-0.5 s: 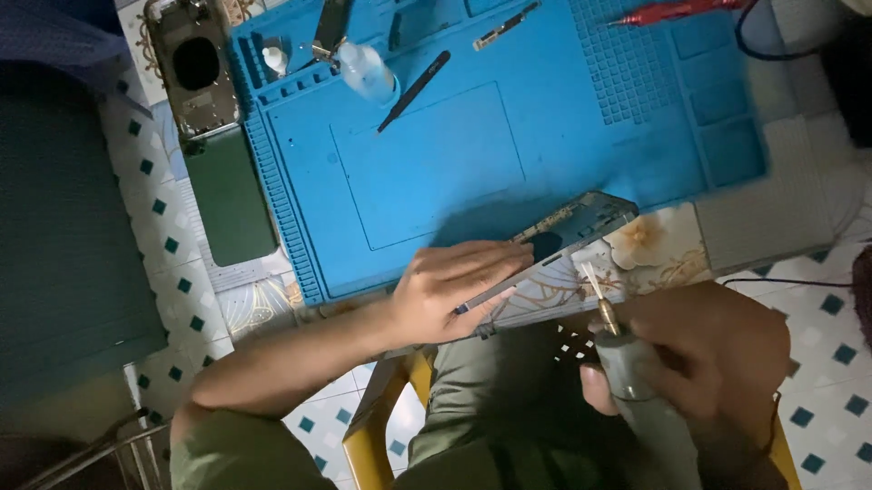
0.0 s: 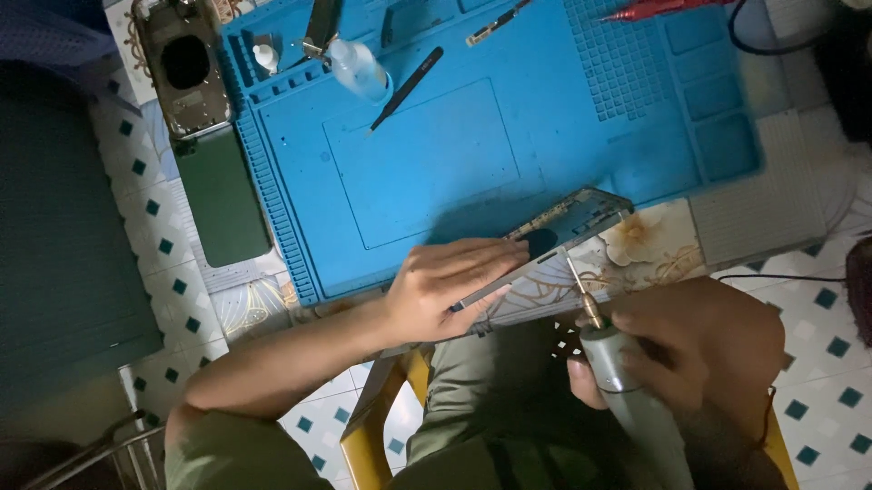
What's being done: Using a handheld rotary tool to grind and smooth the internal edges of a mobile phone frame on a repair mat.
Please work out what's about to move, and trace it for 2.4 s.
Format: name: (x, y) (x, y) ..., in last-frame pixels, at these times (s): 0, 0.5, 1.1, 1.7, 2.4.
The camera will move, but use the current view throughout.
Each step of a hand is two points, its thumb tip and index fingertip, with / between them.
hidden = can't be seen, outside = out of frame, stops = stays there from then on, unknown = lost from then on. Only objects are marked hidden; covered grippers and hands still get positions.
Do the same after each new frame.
right hand: (580, 349)/(621, 342) (600, 347)/(607, 383) (597, 365)/(613, 336) (587, 337)/(602, 344) (592, 341)/(604, 332)

